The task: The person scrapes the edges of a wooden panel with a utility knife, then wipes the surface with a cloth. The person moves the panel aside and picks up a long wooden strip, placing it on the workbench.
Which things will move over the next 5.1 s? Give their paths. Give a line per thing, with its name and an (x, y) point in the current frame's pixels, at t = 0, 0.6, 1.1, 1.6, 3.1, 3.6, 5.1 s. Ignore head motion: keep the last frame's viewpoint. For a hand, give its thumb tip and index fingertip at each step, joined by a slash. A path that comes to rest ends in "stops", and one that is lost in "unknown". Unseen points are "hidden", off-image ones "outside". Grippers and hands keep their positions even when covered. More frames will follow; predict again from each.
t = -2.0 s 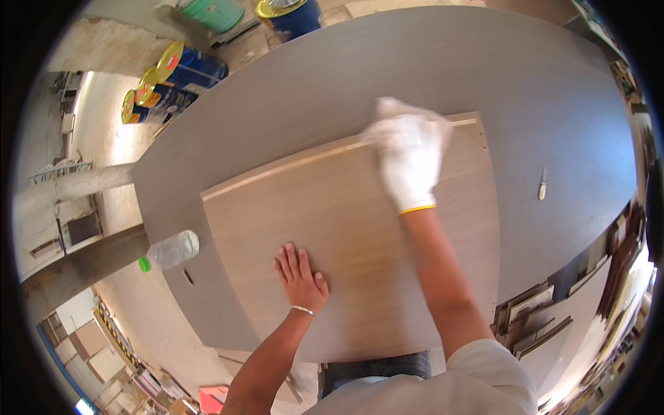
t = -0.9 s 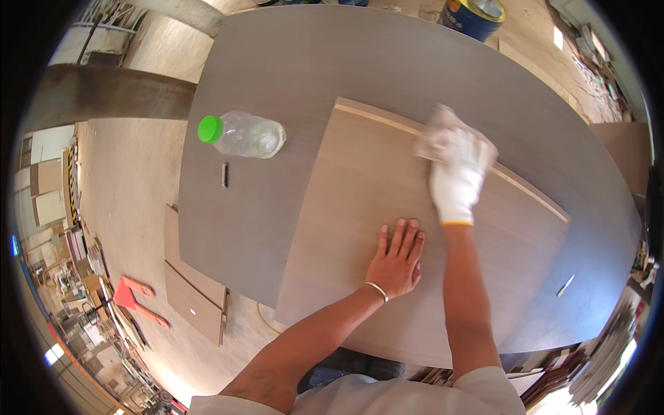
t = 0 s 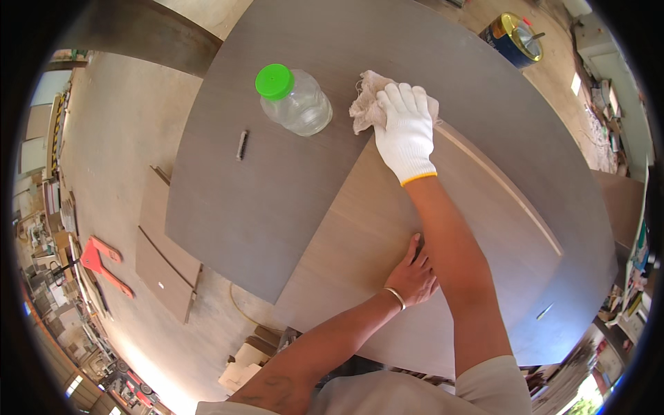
beige wiping cloth: (386, 104) (397, 110) (402, 102) (393, 124) (391, 102) (330, 262) (283, 312)
left hand: (436, 280)/(442, 254) (440, 278)/(447, 253) (442, 279)/(448, 252) (438, 283)/(448, 256) (443, 281)/(452, 257) (431, 300)/(441, 281) (358, 253)/(378, 234)
right hand: (384, 124)/(384, 105) (395, 127)/(394, 109) (405, 112)/(405, 95) (381, 144)/(381, 139) (390, 120)/(389, 98) (345, 262)/(333, 249) (287, 332)/(282, 318)

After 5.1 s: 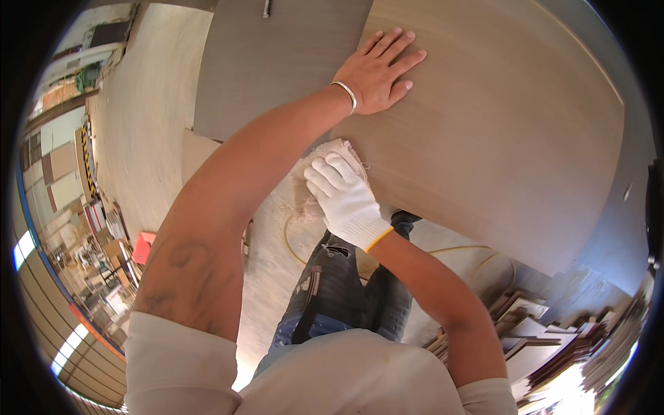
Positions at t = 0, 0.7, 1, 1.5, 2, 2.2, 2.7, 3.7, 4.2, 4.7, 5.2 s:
beige wiping cloth: (330, 176) (359, 193) (422, 225) (470, 160) (440, 220) (443, 216) (464, 224) (529, 248) (536, 248) (564, 244) (585, 236)
left hand: (408, 77)/(423, 49) (411, 80)/(424, 51) (394, 124)/(406, 89) (335, 246)/(342, 213) (312, 175)/(323, 166) (414, 111)/(424, 100) (481, 120)/(500, 99) (464, 111)/(487, 88) (459, 111)/(483, 86) (455, 121)/(477, 92) (453, 129)/(473, 99)
right hand: (339, 209)/(330, 185) (346, 217)/(345, 190) (402, 237)/(405, 213) (460, 170)/(465, 155) (420, 234)/(422, 219) (400, 216)/(410, 202) (436, 224)/(455, 219) (507, 246)/(525, 243) (516, 253)/(537, 253) (553, 244)/(569, 245) (585, 227)/(593, 224)

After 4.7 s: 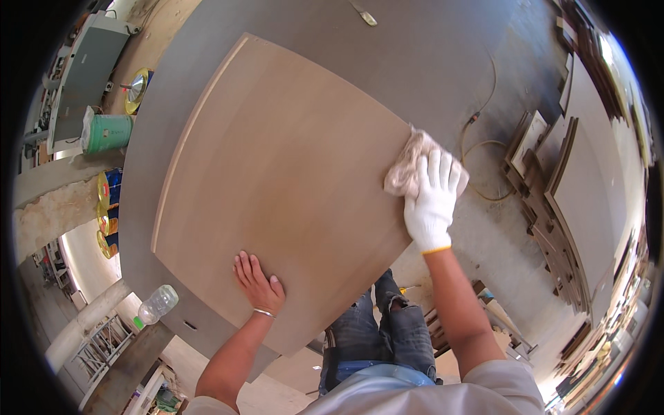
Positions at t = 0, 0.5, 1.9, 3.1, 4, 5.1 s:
beige wiping cloth: (420, 166) (409, 140) (372, 109) (279, 146) (414, 124) (269, 36)
clear plastic bottle with green cap: (157, 306) (157, 306) (157, 306) (195, 231) (209, 187) (210, 199)
left hand: (272, 274)/(251, 254) (277, 278)/(257, 257) (189, 316)/(188, 328) (203, 247)/(183, 233) (235, 193)/(207, 185) (281, 210)/(247, 215)
right hand: (415, 185)/(424, 158) (397, 139)/(399, 117) (364, 124)/(362, 98) (290, 141)/(279, 139) (424, 136)/(413, 124) (261, 58)/(259, 45)

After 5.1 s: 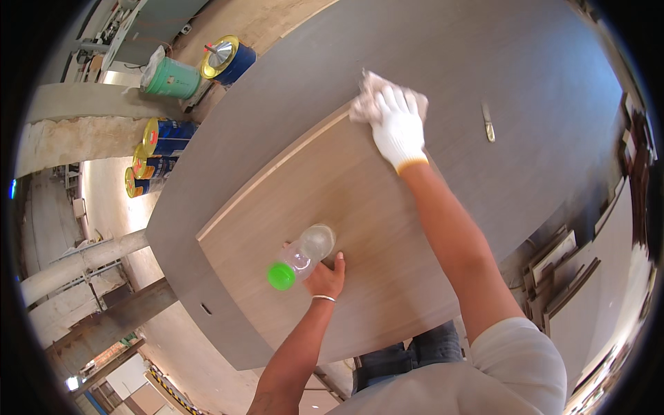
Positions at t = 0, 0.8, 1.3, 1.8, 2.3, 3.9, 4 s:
beige wiping cloth: (386, 102) (374, 131) (385, 122) (434, 195) (447, 214) (447, 203) (440, 198)
right hand: (371, 122)/(373, 107) (365, 132)/(365, 124) (376, 139)/(377, 124) (419, 204)/(422, 184) (433, 229)/(437, 208) (425, 226)/(434, 206) (415, 205)/(418, 184)

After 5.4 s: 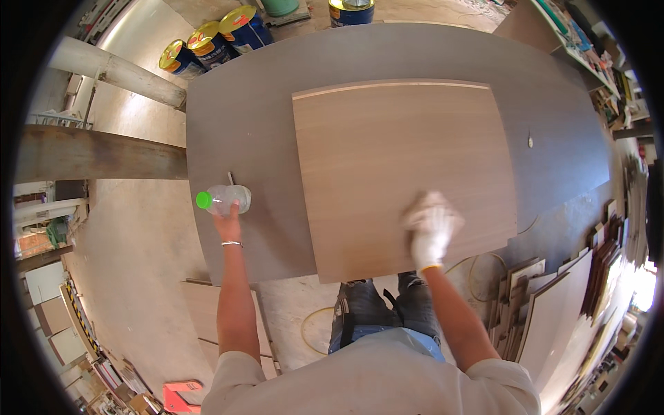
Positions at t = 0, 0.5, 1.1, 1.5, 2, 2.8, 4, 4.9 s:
light wooden panel: (405, 176) (405, 176) (408, 179) (445, 264) (388, 140) (222, 275) (229, 313) (231, 309)
beige wiping cloth: (432, 215) (499, 223) (542, 192) (542, 192) (542, 192) hidden hidden hidden
left hand: (238, 201)/(220, 196) (332, 273)/(316, 268) (330, 280)/(320, 279) (307, 375)/(310, 356) (209, 289)/(189, 263) (226, 373)/(235, 356) (309, 346)/(320, 337) (271, 316)/(282, 307)
right hand: (416, 222)/(419, 213) (494, 224)/(492, 223) (503, 224)/(510, 220) (581, 245)/(577, 228) (564, 83)/(552, 73) (309, 149)/(305, 146) (173, 243)/(184, 247) (214, 267)/(212, 254)

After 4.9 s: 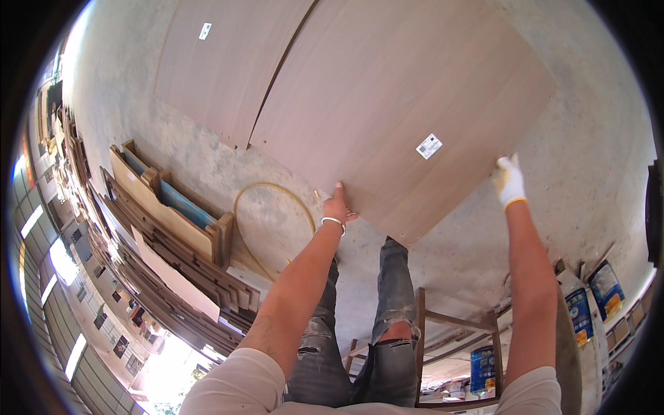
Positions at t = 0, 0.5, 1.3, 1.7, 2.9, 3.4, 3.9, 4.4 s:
light wooden panel: (399, 109) (401, 107) (366, 119) (369, 103) (354, 90) stops
torn cardboard sheet: (174, 276) (174, 276) (174, 276) (174, 276) (190, 259) (235, 121) (265, 61) (265, 61)
left hand: (340, 179)/(344, 192) (338, 176)/(339, 191) (348, 187)/(357, 201) (336, 262)/(343, 270) (227, 289)/(229, 282) (238, 255)/(249, 244) (314, 268)/(322, 267) (293, 281)/(301, 279)
right hand: (496, 156)/(508, 149) (482, 152)/(495, 142) (473, 164)/(475, 157) (465, 157)/(481, 157) (248, 297)/(255, 278) (226, 249)/(229, 232) (432, 67)/(446, 48) (289, 151)/(274, 121)

